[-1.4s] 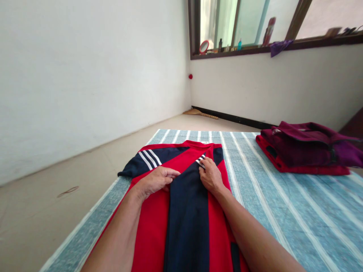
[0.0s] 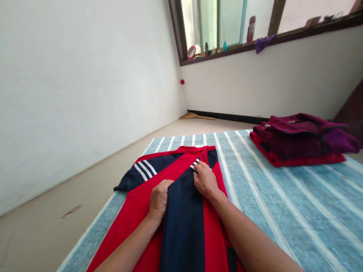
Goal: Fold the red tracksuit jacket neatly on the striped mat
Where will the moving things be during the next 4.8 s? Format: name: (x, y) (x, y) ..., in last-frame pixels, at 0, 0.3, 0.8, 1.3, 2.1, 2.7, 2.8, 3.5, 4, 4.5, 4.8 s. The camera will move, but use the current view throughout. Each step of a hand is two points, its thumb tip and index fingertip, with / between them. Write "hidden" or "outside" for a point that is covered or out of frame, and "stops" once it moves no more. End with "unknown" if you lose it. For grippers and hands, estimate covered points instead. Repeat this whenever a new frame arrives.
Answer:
red and navy tracksuit jacket: (166, 210) (167, 210) (167, 210) (167, 210) (166, 208) (166, 207) (166, 207) (166, 207) (166, 207) (164, 213) (163, 222)
left hand: (171, 188)/(179, 186) (171, 188)/(177, 189) (171, 186)/(175, 189) (170, 187)/(178, 178) unknown

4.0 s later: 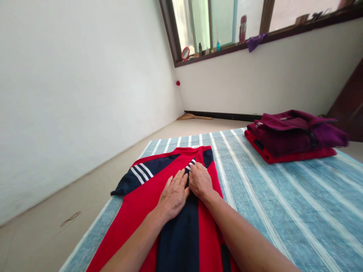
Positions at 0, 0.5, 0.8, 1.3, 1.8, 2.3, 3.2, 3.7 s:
red and navy tracksuit jacket: (162, 209) (161, 215) (160, 224) (159, 247) (155, 270) outside outside outside
left hand: (189, 188)/(190, 176) (194, 200)/(189, 184) (201, 223)/(191, 201) outside/(206, 267) outside outside outside outside
right hand: (191, 171)/(189, 171) (190, 171)/(190, 172) (190, 173)/(191, 173) (182, 207)/(187, 192) (182, 244)/(190, 212) outside/(192, 247) outside outside

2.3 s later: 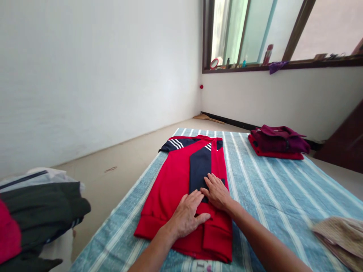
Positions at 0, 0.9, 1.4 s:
left hand: (209, 215)/(205, 194) (193, 216)/(201, 201) (192, 218)/(200, 206)
right hand: (201, 188)/(204, 177) (205, 206)/(203, 194) (197, 197)/(198, 185)

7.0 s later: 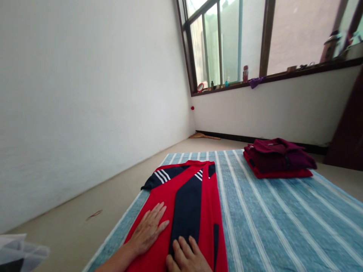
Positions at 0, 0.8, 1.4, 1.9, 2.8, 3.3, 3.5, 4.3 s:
right hand: (169, 271)/(165, 258) outside/(166, 262) outside/(167, 262) outside/(166, 262) unknown

